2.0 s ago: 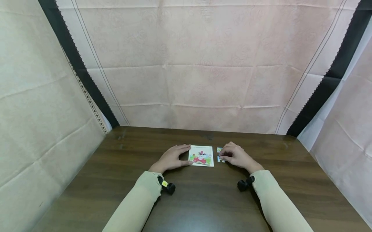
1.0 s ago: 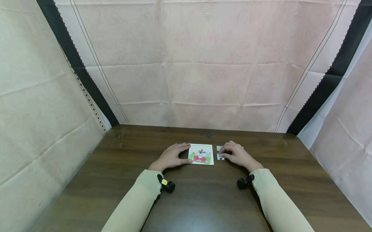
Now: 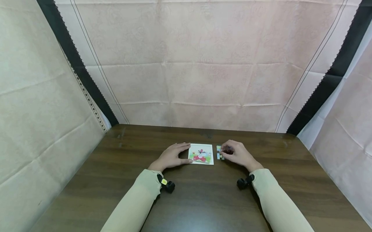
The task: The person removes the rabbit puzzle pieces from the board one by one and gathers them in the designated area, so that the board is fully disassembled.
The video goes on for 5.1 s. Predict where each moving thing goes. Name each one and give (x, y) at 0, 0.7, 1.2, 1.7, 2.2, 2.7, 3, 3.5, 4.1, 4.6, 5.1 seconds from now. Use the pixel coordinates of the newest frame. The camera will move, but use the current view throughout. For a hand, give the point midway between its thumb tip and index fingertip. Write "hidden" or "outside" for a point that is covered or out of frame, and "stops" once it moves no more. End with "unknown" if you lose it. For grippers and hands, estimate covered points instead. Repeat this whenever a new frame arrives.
right hand: (220, 151) (201, 149) (198, 151) stops

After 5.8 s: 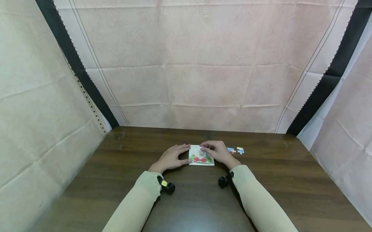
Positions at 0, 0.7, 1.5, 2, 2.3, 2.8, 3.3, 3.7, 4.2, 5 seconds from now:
rabbit face puzzle piece: (204, 149) (227, 151) (232, 157) (232, 157) (232, 158) (232, 157) (232, 158) (232, 158) hidden hidden
right hand: (200, 148) (224, 150) (229, 155) (230, 156) (230, 156) (230, 156) (229, 154) (228, 153) (206, 151) (203, 156)

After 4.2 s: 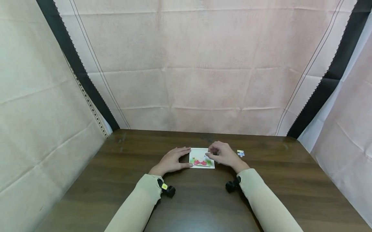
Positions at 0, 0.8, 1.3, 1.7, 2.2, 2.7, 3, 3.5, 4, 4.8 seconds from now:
pale blue and green edge puzzle piece: (208, 157) (209, 157) (208, 157) (208, 156) (207, 156) (208, 156) (208, 156) (209, 153) (215, 150) (230, 153)
right hand: (206, 154) (203, 158) (203, 158) (204, 157) (202, 159) (203, 158) (204, 157) (203, 155) (207, 151) (225, 153)

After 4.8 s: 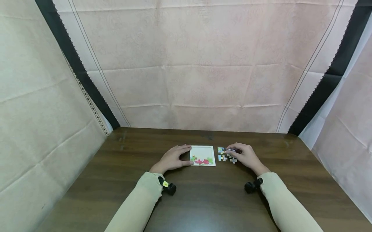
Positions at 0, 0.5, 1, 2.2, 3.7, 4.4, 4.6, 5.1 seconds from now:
pale blue and green edge puzzle piece: (230, 151) (245, 156) (243, 159) (243, 158) hidden (243, 159) stops
right hand: (225, 151) (239, 156) (239, 158) (239, 157) (215, 154) (192, 159) stops

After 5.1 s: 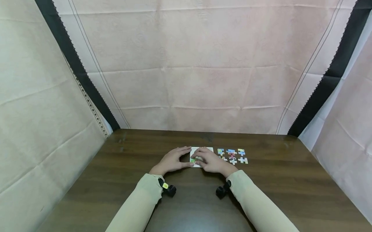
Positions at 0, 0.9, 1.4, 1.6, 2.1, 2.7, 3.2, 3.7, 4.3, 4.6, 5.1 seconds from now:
green and pink corner puzzle piece: (194, 160) (194, 160) (196, 158) (196, 157) (197, 157) (208, 157) (223, 164) (225, 169) stops
right hand: (192, 161) (190, 160) (193, 157) (192, 156) (192, 157) (205, 155) (220, 163) (221, 167) stops

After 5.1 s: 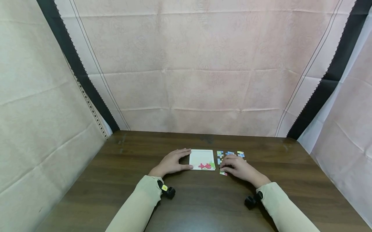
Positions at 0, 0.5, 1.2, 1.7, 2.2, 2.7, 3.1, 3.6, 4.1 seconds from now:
right hand: (219, 169) (219, 168) (201, 159) (201, 166) (200, 167) (199, 164) stops

